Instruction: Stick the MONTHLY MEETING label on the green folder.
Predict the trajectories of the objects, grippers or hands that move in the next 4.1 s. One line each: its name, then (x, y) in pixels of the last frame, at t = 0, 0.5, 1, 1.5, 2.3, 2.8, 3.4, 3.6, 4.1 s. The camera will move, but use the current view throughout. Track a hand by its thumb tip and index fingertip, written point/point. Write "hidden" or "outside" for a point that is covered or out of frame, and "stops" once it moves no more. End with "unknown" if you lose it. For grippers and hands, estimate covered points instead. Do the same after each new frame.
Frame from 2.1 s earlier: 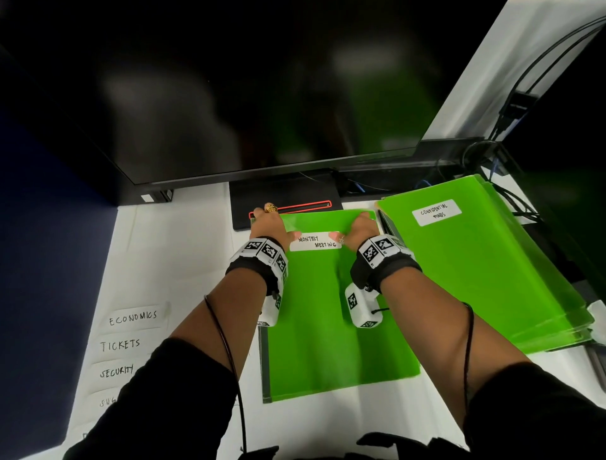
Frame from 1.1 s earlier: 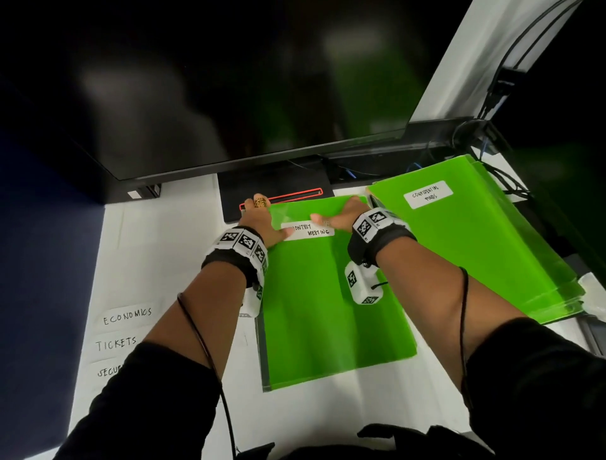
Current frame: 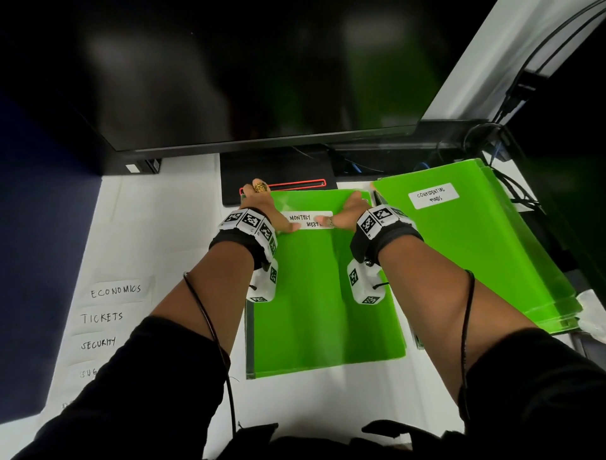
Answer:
green folder: (320, 281) (320, 281) (320, 281) (320, 281) (320, 277) (305, 263) (379, 258) (409, 246) (475, 248)
white MONTHLY MEETING label: (308, 220) (306, 221) (307, 221) (307, 220) (307, 219) (299, 201) (346, 208) (370, 202) (454, 194)
left hand: (297, 229)/(259, 192) (286, 227)/(256, 191) (293, 205)/(252, 181) (287, 225)/(257, 189) (280, 221)/(246, 202) (247, 194)/(231, 174) (310, 261)/(297, 216) (288, 288)/(297, 213) (285, 290)/(294, 216)
right hand: (316, 225)/(355, 200) (331, 221)/(346, 215) (327, 208)/(353, 200) (322, 231)/(359, 198) (319, 231)/(341, 217) (318, 246)/(364, 203) (332, 251)/(364, 211) (359, 257)/(389, 209) (394, 248)/(395, 214)

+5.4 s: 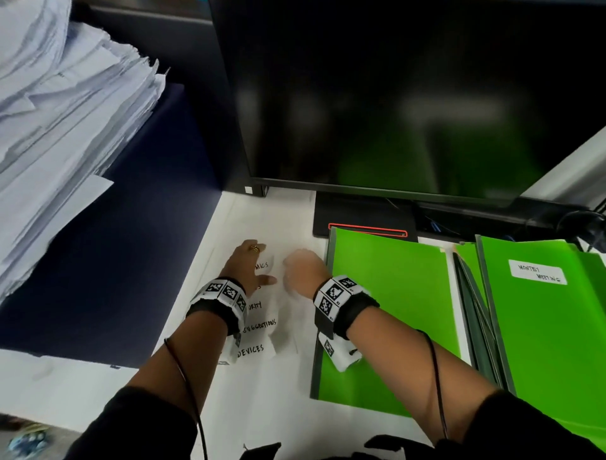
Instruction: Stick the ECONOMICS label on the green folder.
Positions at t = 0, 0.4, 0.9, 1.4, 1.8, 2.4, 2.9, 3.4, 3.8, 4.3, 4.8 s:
white ECONOMICS label: (262, 265) (263, 260) (300, 237) (380, 254) (391, 258) (385, 261) stops
left hand: (275, 281)/(260, 242) (271, 289)/(267, 246) (286, 236)/(289, 233) (356, 239)/(359, 246) (360, 246)/(365, 242) (363, 250)/(359, 234) (381, 256)/(352, 227) (373, 264)/(353, 233) (378, 261)/(352, 229) (388, 254)/(352, 229) (363, 258)/(354, 241)
right hand: (291, 271)/(292, 275) (270, 253)/(281, 255) (320, 236)/(321, 240) (398, 250)/(411, 268) (405, 257)/(413, 272) (410, 261)/(425, 262) (397, 254)/(436, 253) (400, 271)/(422, 263) (401, 269)/(424, 261) (398, 253)/(428, 256) (407, 266)/(426, 265)

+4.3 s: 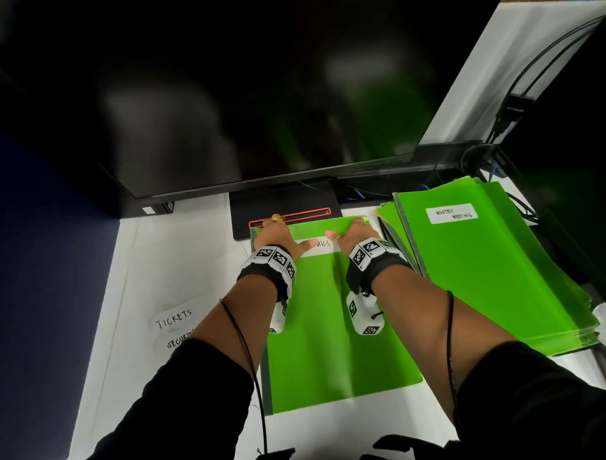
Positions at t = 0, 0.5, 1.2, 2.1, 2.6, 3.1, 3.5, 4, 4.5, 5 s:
green folder: (330, 308) (330, 308) (330, 308) (330, 308) (322, 313) (319, 308) (340, 277) (426, 277) (457, 270) (477, 262)
white ECONOMICS label: (317, 246) (315, 246) (313, 246) (313, 244) (310, 242) (306, 240) (326, 208) (402, 210) (421, 219) (445, 213)
left hand: (314, 237)/(275, 222) (293, 248)/(281, 233) (292, 236)/(280, 232) (306, 276)/(286, 240) (297, 274)/(257, 245) (289, 270)/(246, 236) (283, 234)/(249, 208) (355, 226)/(345, 240) (338, 326)/(338, 250) (334, 327)/(337, 250)
right hand: (326, 233)/(356, 226) (338, 243)/(357, 235) (324, 231)/(351, 237) (334, 263)/(348, 237) (340, 274)/(366, 248) (340, 268)/(363, 240) (360, 235)/(381, 210) (374, 265)/(403, 221) (394, 275)/(414, 239) (398, 271)/(405, 234)

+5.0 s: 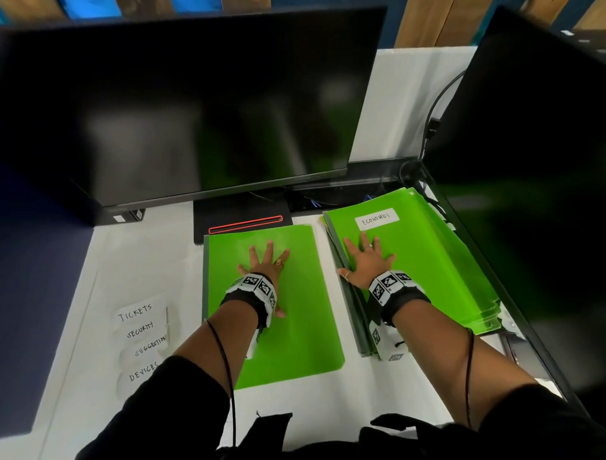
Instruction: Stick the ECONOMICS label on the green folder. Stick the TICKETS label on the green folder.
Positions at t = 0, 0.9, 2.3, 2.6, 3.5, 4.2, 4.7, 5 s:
white TICKETS label: (136, 312) hidden (146, 281) (188, 248) (261, 248) stops
left hand: (279, 320)/(287, 253) (166, 314)/(160, 273) (152, 324)/(141, 280) (165, 253)/(169, 252) (244, 244)/(237, 242) (257, 237)/(228, 231) (241, 243)/(234, 241) (257, 253)/(233, 240)
right hand: (337, 269)/(345, 238) (216, 279)/(213, 276) (168, 274)/(170, 272) (217, 241)/(218, 237) (283, 246)/(291, 237) (276, 238)/(299, 236) (283, 248)/(298, 237) (271, 255)/(296, 238)

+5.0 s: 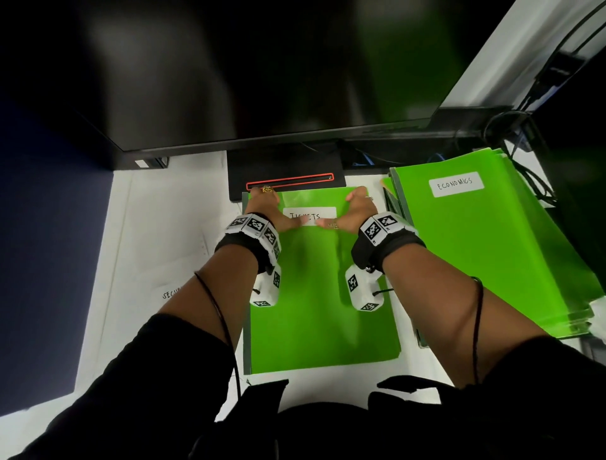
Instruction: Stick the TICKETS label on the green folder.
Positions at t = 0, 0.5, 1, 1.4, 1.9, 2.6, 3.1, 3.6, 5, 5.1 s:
green folder: (318, 276) (318, 276) (318, 276) (318, 276) (318, 276) (318, 276) (316, 277) (318, 255) (471, 246) (470, 248)
white TICKETS label: (310, 216) (310, 216) (310, 217) (310, 218) (310, 217) (309, 217) (310, 214) (310, 170) (448, 185) (449, 184)
left hand: (304, 219)/(273, 199) (287, 218)/(271, 197) (296, 203)/(269, 197) (285, 204)/(268, 192) (301, 231)/(268, 193) (286, 218)/(270, 193) (282, 213)/(239, 205) (252, 179)/(231, 162) (304, 284)/(315, 218) (306, 283)/(314, 221)
right hand: (319, 222)/(348, 202) (337, 220)/(352, 200) (331, 203)/(353, 197) (335, 209)/(352, 199) (331, 225)/(350, 202) (339, 219)/(352, 201) (325, 245)/(374, 214) (346, 207)/(389, 176) (399, 247)/(415, 211) (386, 239)/(405, 205)

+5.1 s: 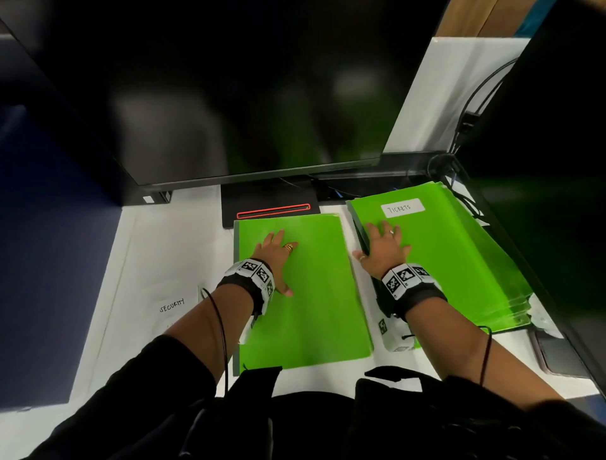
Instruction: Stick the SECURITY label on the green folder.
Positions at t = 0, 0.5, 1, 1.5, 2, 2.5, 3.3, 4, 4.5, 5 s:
white SECURITY label: (172, 305) (176, 296) (179, 287) (188, 254) (266, 229) (291, 234) stops
left hand: (289, 294)/(295, 241) (179, 286)/(196, 264) (196, 308)/(187, 259) (199, 269)/(181, 257) (252, 228)/(251, 226) (275, 237)/(271, 220) (274, 238)/(259, 222) (275, 239)/(256, 222) (283, 226)/(247, 213) (270, 236)/(247, 217)
right hand: (355, 252)/(368, 224) (235, 263)/(228, 260) (196, 276)/(214, 279) (223, 256)/(213, 253) (288, 226)/(296, 235) (309, 231)/(319, 237) (309, 235)/(321, 236) (311, 239)/(324, 234) (309, 227)/(336, 222) (313, 239)/(337, 219)

